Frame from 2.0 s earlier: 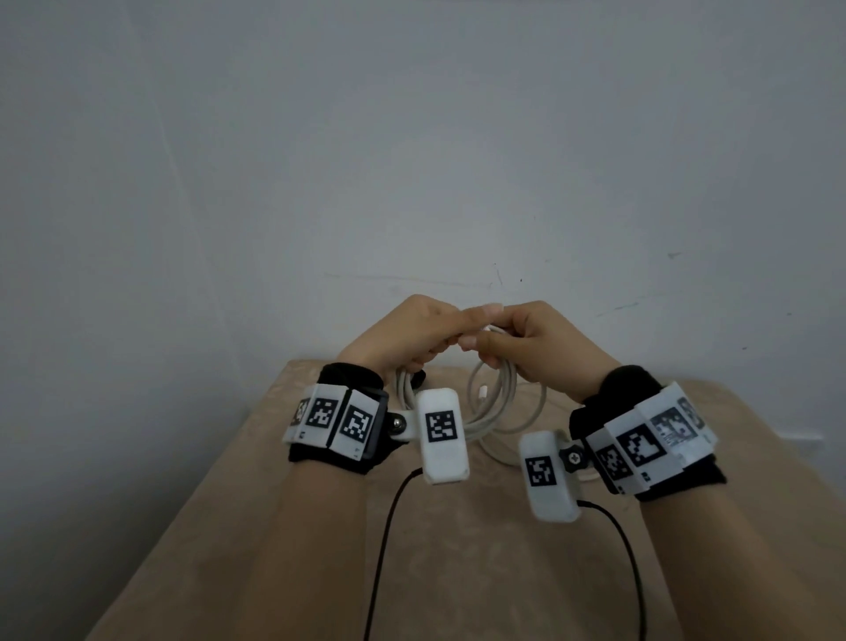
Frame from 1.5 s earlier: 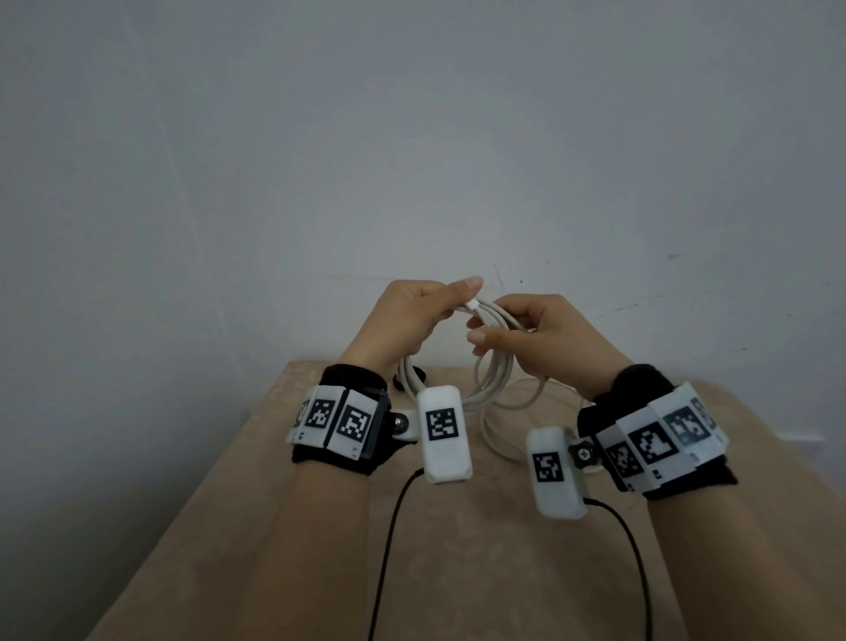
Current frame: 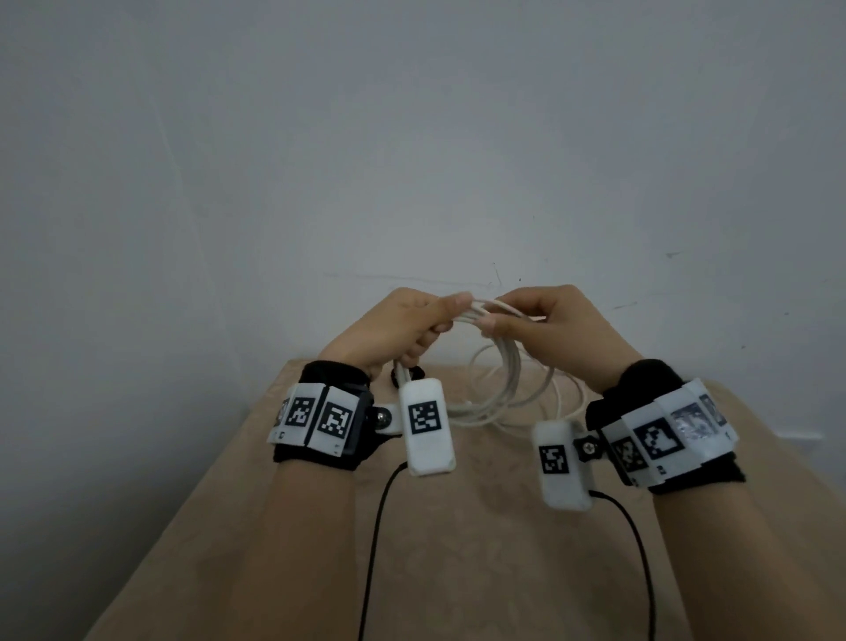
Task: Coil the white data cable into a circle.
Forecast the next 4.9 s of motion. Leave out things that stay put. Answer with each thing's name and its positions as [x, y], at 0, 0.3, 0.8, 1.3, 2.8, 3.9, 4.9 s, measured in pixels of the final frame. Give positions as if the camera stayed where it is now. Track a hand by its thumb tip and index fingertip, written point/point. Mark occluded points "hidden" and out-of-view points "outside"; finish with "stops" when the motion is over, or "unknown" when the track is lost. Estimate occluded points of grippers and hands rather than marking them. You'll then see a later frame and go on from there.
white data cable: [463, 361] [424, 306] [456, 312] [448, 306] [468, 356] [424, 290] [458, 296]
left hand: [472, 292]/[437, 327] [393, 236]/[379, 286] [432, 241]/[413, 289] [416, 232]/[404, 281] [481, 293]/[458, 328] [369, 235]/[370, 286] [409, 236]/[411, 286]
right hand: [480, 315]/[481, 322] [547, 268]/[539, 279] [495, 277]/[488, 274] [513, 267]/[521, 305] [483, 306]/[479, 326] [558, 257]/[551, 290] [532, 273]/[523, 288]

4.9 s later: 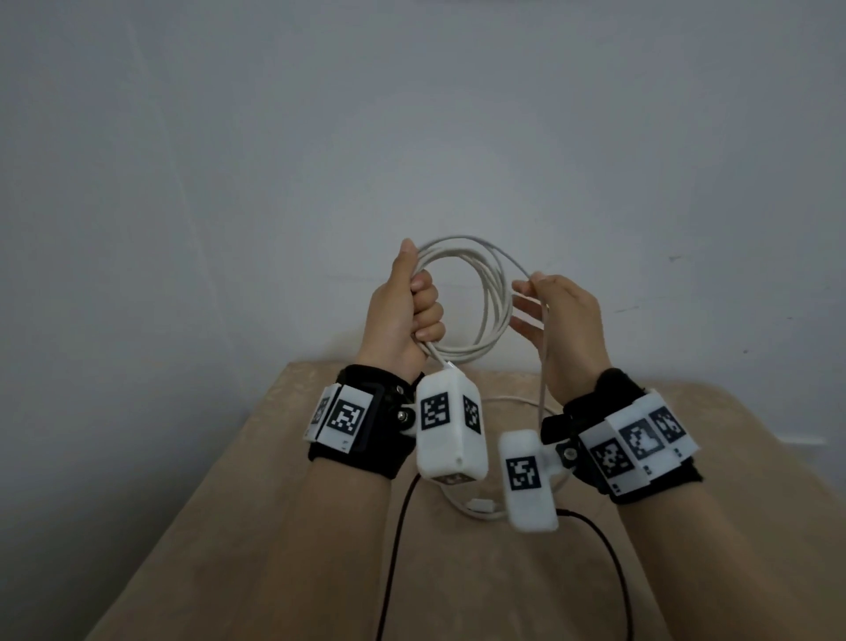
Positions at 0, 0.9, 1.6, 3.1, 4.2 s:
white data cable: [460, 299] [477, 305] [480, 373] [461, 296] [472, 392]
left hand: [410, 239]/[413, 289] [422, 257]/[431, 297] [489, 292]/[451, 340] [395, 242]/[400, 292] [508, 321]/[492, 358]
right hand: [534, 276]/[526, 291] [534, 275]/[536, 290] [503, 308]/[516, 327] [521, 258]/[479, 300] [466, 343]/[500, 369]

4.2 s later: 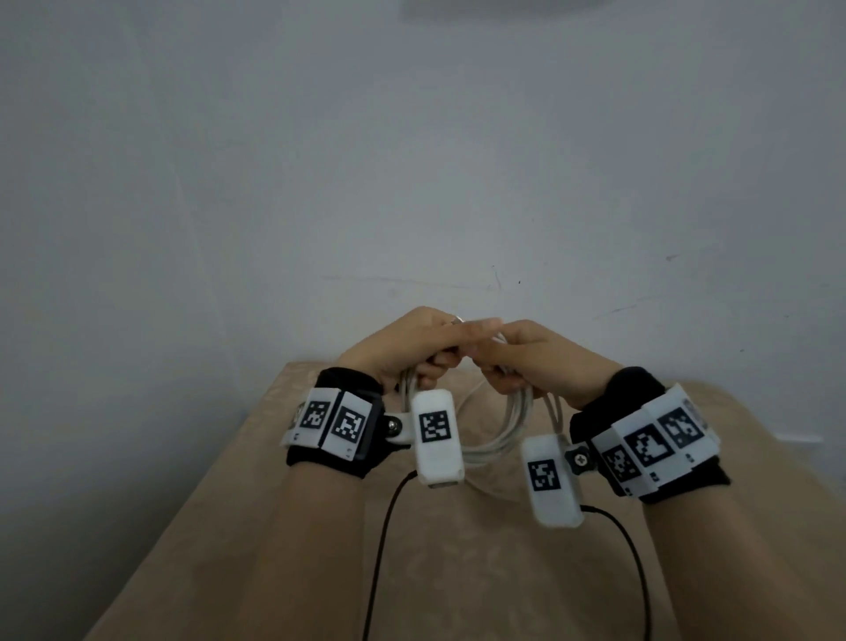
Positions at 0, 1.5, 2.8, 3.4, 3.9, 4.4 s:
white data cable: [469, 390] [442, 319] [469, 328] [471, 378] [439, 297] [441, 279]
left hand: [505, 318]/[489, 355] [406, 246]/[389, 290] [412, 260]/[433, 307] [480, 324]/[453, 344] [396, 246]/[389, 294] [384, 238]/[388, 288]
right hand: [463, 341]/[498, 366] [505, 290]/[504, 306] [503, 301]/[501, 316] [483, 335]/[497, 356] [548, 271]/[533, 289] [481, 287]/[473, 296]

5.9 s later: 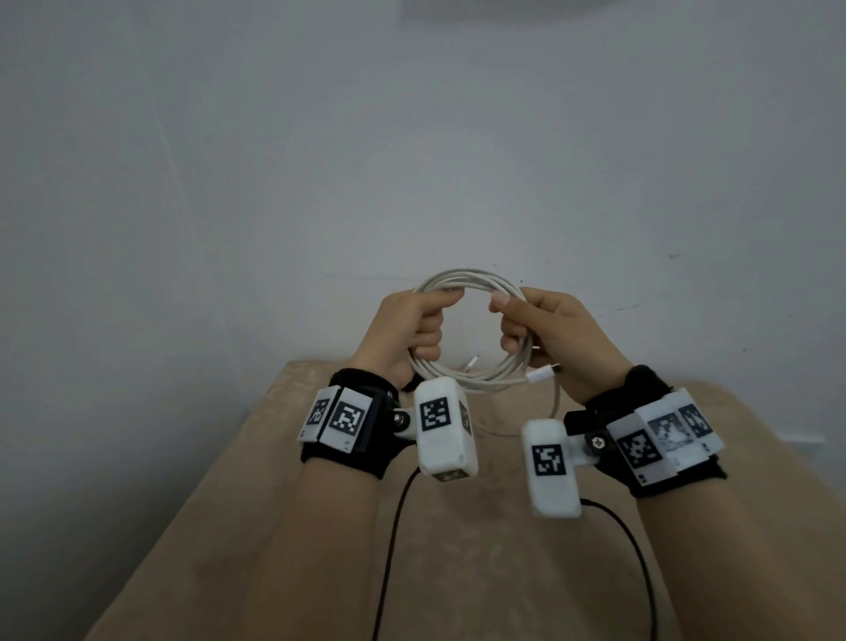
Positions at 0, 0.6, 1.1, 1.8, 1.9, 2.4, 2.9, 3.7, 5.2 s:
white data cable: [471, 330] [469, 341] [456, 312] [474, 361] [474, 364] [470, 374] [473, 357] [475, 301] [501, 368]
left hand: [462, 295]/[429, 306] [470, 307]/[441, 314] [437, 280]/[403, 302] [485, 319]/[483, 329] [498, 309]/[482, 338] [482, 295]/[454, 340] [457, 292]/[454, 320] [422, 247]/[424, 276] [494, 319]/[481, 343]
right hand: [496, 294]/[497, 316] [493, 297]/[478, 323] [503, 294]/[486, 302] [494, 308]/[485, 333] [491, 312]/[483, 341] [476, 325]/[495, 356] [492, 295]/[486, 300] [514, 275]/[503, 268] [496, 318]/[512, 348]

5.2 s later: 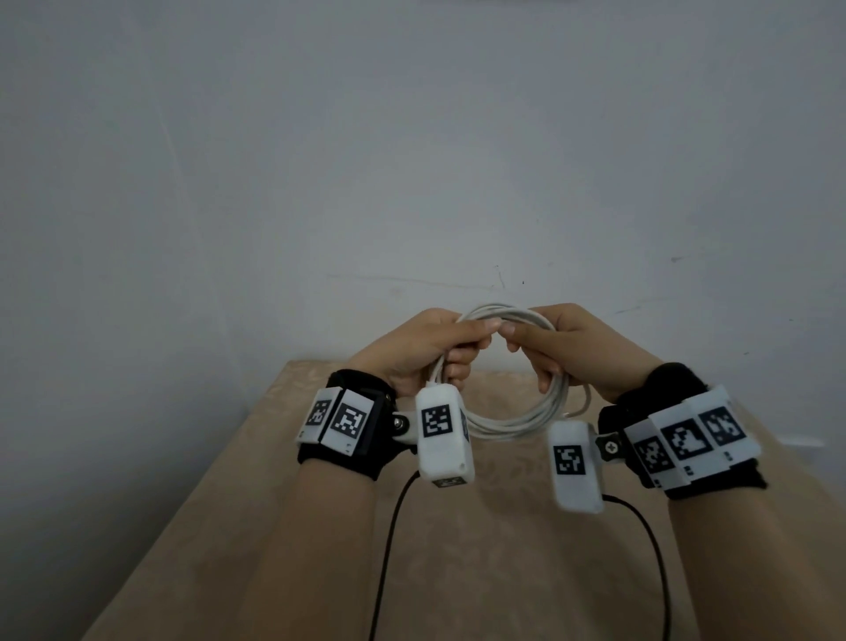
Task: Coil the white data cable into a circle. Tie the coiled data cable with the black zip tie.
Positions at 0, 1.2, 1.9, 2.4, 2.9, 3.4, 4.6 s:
white data cable: [502, 371] [468, 309] [485, 300] [477, 337] [418, 306] [356, 320] [479, 336]
black strap cable tie: hidden hidden hidden hidden hidden [411, 379] [521, 304]
left hand: [496, 323]/[483, 346] [425, 249]/[417, 300] [431, 245]/[434, 296] [451, 266]/[447, 314] [378, 240]/[380, 283] [335, 257]/[340, 296] [504, 297]/[510, 303]
right hand: [498, 322]/[513, 352] [542, 273]/[526, 291] [512, 283]/[517, 306] [494, 311]/[525, 326] [499, 311]/[483, 314] [410, 366]/[399, 381] [534, 274]/[524, 284]

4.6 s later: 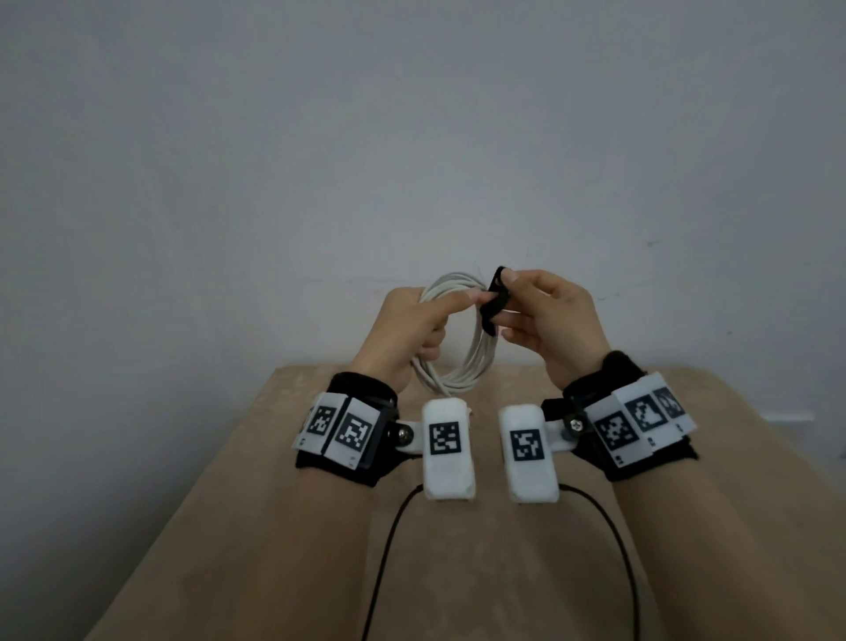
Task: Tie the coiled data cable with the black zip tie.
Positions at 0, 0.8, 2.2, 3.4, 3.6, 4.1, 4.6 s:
white data cable: [455, 333] [444, 325] [439, 319] [448, 319] [455, 320] [447, 336] [463, 344]
black strap cable tie: [494, 299] [480, 283] [468, 350] [468, 285] [458, 270] [451, 273] [493, 272]
left hand: [476, 293]/[484, 298] [469, 298]/[455, 298] [416, 256]/[440, 298] [437, 260]/[437, 278] [434, 259]/[436, 275] [435, 267]/[440, 283] [454, 281]/[462, 293]
right hand: [505, 268]/[497, 278] [490, 266]/[484, 288] [449, 320]/[465, 339] [463, 289]/[476, 301] [470, 292]/[462, 290] [450, 275]/[445, 258] [499, 259]/[496, 248]

